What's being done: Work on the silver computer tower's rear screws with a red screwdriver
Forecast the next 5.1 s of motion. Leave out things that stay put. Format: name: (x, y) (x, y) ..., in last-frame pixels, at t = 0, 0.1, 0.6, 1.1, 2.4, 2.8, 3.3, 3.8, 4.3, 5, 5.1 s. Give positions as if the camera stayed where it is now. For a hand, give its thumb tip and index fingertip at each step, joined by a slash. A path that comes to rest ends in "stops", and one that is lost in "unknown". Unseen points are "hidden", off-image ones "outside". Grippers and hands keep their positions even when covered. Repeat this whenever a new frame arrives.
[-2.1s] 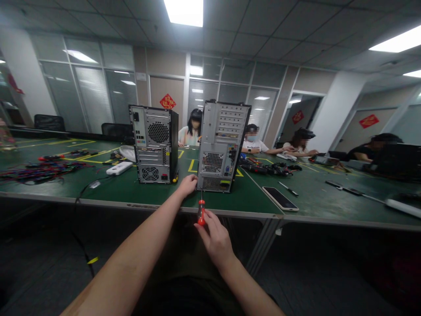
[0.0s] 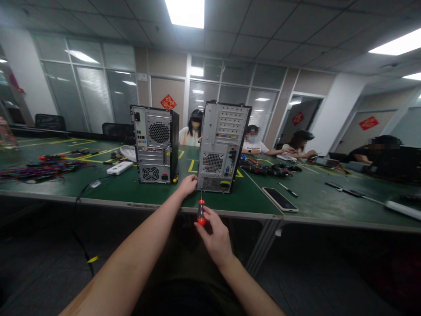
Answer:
right hand: (198, 224)/(199, 213) (199, 224)/(197, 214) (204, 226)/(198, 211) stops

